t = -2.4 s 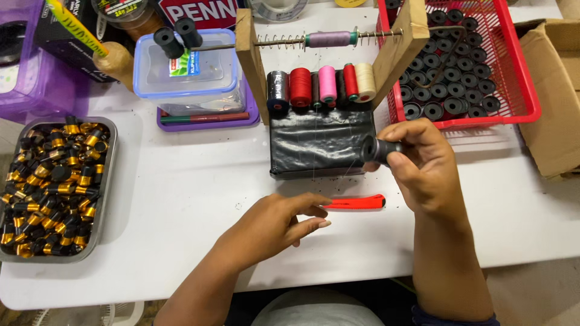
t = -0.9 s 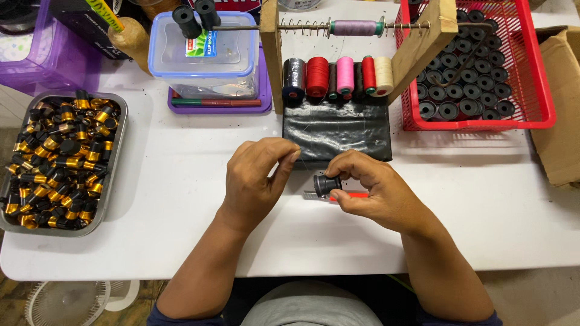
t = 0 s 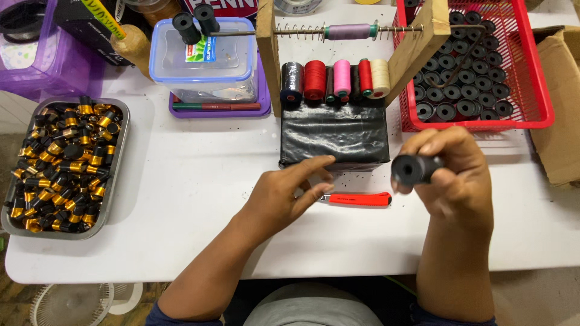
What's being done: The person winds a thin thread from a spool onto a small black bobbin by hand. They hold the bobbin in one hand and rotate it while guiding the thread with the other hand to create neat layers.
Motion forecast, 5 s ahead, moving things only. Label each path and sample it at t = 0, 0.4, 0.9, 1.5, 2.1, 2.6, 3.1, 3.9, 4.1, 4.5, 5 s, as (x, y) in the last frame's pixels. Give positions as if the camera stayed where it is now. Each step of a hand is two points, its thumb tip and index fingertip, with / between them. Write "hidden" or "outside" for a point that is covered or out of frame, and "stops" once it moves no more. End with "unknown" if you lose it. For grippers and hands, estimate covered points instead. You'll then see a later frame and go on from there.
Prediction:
small black bobbin: (415, 169) (391, 136) (340, 159) (323, 189) (397, 194) (373, 145) (328, 175) (352, 217) (395, 209) (400, 141) (347, 162)
thin lilac thread strand: (349, 172) (325, 169) (304, 165) (303, 167) (340, 177) (329, 176) (304, 165) (322, 180) (342, 183) (325, 175) (314, 174)
left hand: (328, 189)/(331, 160) (337, 209)/(339, 206) (313, 192)/(317, 191) (294, 153)/(298, 152) (322, 191)/(325, 169) (332, 219)/(340, 214) (301, 182)/(305, 182) (310, 162)/(313, 162) (323, 185)/(323, 169) (334, 233)/(348, 212) (319, 212)/(321, 209)
right hand: (439, 176)/(429, 156) (395, 141)/(401, 128) (342, 169)/(345, 151) (327, 195)/(325, 180) (418, 199)/(412, 177) (375, 150)/(384, 137) (329, 188)/(332, 165) (360, 227)/(356, 205) (412, 220)/(410, 196) (405, 148)/(411, 132) (351, 174)/(355, 151)

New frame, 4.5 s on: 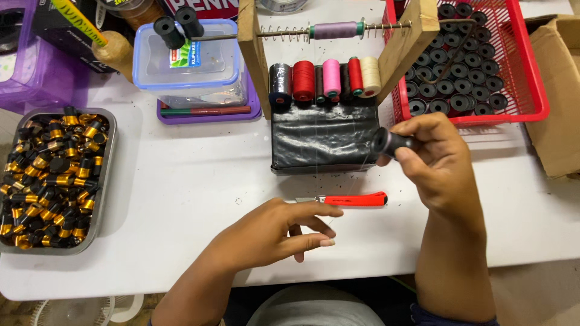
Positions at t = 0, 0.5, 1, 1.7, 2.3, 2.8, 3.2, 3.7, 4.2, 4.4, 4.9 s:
small black bobbin: (392, 143) (340, 166) (317, 209) (408, 172) (348, 159) (315, 200) (327, 211) (417, 151) (366, 146) (336, 164) (315, 199)
thin lilac thread strand: (317, 181) (305, 181) (295, 178) (345, 179) (307, 176) (294, 174) (307, 183) (341, 187) (314, 181) (303, 176) (288, 172)
left hand: (328, 241)/(342, 218) (311, 222)/(313, 218) (285, 163)/(288, 165) (322, 192)/(323, 187) (319, 214)/(323, 216) (285, 169)/(289, 172) (295, 166)/(298, 168) (328, 223)/(337, 191) (316, 230)/(318, 234) (299, 215)/(305, 213) (274, 161)/(278, 162)
right hand: (398, 150)/(403, 134) (344, 178)/(347, 154) (322, 218)/(318, 201) (427, 185)/(429, 159) (353, 168)/(359, 149) (319, 209)/(319, 191) (333, 221)/(332, 202) (431, 158)/(437, 140) (370, 155)/(376, 138) (341, 177)/(341, 151) (320, 208)/(314, 187)

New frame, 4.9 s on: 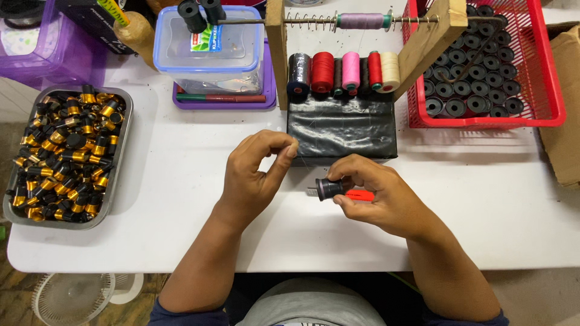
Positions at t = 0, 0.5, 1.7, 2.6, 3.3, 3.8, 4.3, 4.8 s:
small black bobbin: (330, 187) (344, 198) (356, 152) (352, 202) (403, 136) (338, 170) (330, 200) (367, 211)
thin lilac thread strand: (305, 158) (322, 168) (322, 163) (327, 172) (337, 173) (304, 160) (305, 166) (332, 175)
left hand: (293, 146)/(297, 148) (311, 152)/(314, 151) (332, 200)/(335, 198) (314, 154)/(316, 154) (340, 225)/(343, 224) (306, 185)/(309, 184) (293, 145)/(297, 146) (314, 153)/(317, 152)
right hand: (334, 196)/(330, 176) (351, 208)/(347, 192) (357, 160)/(361, 143) (357, 214)/(356, 193) (406, 137)/(410, 124) (341, 178)/(344, 159) (335, 208)/(333, 191) (376, 224)/(374, 203)

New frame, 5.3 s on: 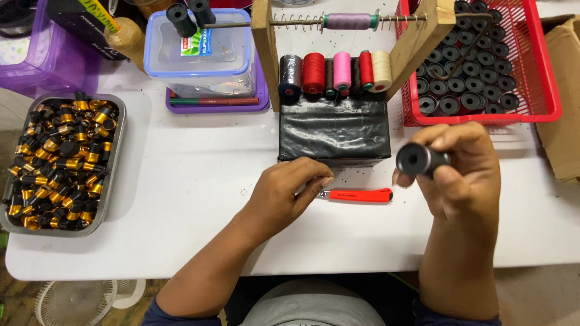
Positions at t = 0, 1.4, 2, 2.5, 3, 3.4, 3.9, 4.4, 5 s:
small black bobbin: (420, 160) (328, 190) (378, 190) (405, 134) (338, 168) (316, 206) (360, 220) (430, 144) (372, 138)
thin lilac thread strand: (353, 172) (314, 171) (341, 163) (320, 181) (294, 168) (290, 165) (320, 175) (362, 172) (317, 166)
left hand: (327, 179)/(328, 178) (303, 160)/(308, 160) (320, 176)/(323, 149) (328, 236)/(330, 232) (292, 203)/(292, 205) (276, 146)/(280, 146) (304, 154)/(306, 152) (329, 184)/(330, 185) (330, 200)/(332, 199)
right hand: (439, 169)/(440, 148) (330, 200)/(332, 180) (390, 201)/(388, 176) (413, 138)/(420, 125) (340, 178)/(343, 162) (322, 214)/(322, 197) (370, 233)/(369, 210) (450, 151)/(449, 135) (376, 141)/(384, 130)

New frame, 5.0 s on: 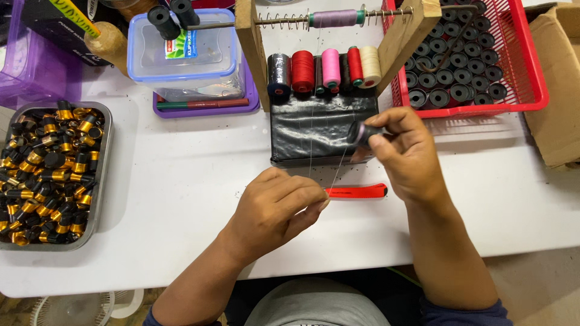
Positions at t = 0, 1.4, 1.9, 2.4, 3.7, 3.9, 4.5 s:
small black bobbin: (365, 135) (360, 199) (408, 131) (362, 138) (317, 199) (337, 208) (409, 131)
thin lilac thread strand: (311, 166) (325, 174) (321, 180) (310, 181) (285, 165) (303, 173) (353, 168)
left hand: (326, 200)/(328, 198) (306, 159)/(308, 155) (330, 244)/(339, 218) (318, 236)/(318, 234) (268, 140)/(272, 140) (285, 148)/(287, 145) (330, 191)/(332, 186)
right hand: (369, 138)/(376, 126) (372, 212)/(371, 188) (419, 138)/(424, 120) (366, 148)/(373, 131) (321, 208)/(313, 193) (346, 218)/(338, 201) (425, 135)/(425, 119)

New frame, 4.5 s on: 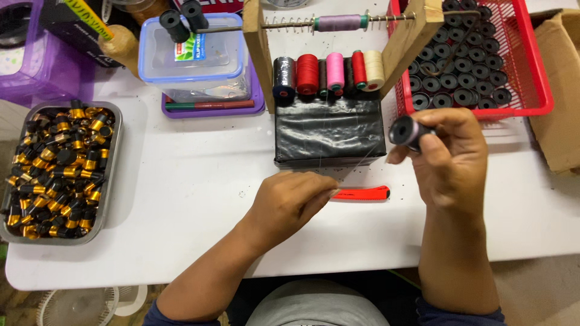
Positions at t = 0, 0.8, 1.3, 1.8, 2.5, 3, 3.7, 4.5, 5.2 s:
small black bobbin: (411, 133) (325, 171) (323, 191) (392, 165) (366, 138) (328, 166) (320, 202) (425, 148) (367, 140)
thin lilac thread strand: (355, 169) (302, 158) (303, 167) (343, 163) (317, 177) (291, 156) (290, 163) (357, 168) (319, 165)
left hand: (332, 191)/(334, 187) (294, 168)/(297, 164) (294, 152)/(298, 150) (322, 181)/(321, 155) (315, 225)/(316, 232) (275, 185)/(277, 185) (274, 133)/(276, 132) (326, 177)/(326, 177) (325, 198)/(323, 198)
right hand: (426, 138)/(427, 122) (328, 177)/(328, 162) (325, 199)/(324, 183) (406, 172)/(405, 157) (368, 141)/(373, 129) (330, 174)/(330, 160) (321, 213)/(319, 196) (440, 151)/(442, 137) (369, 144)/(376, 131)

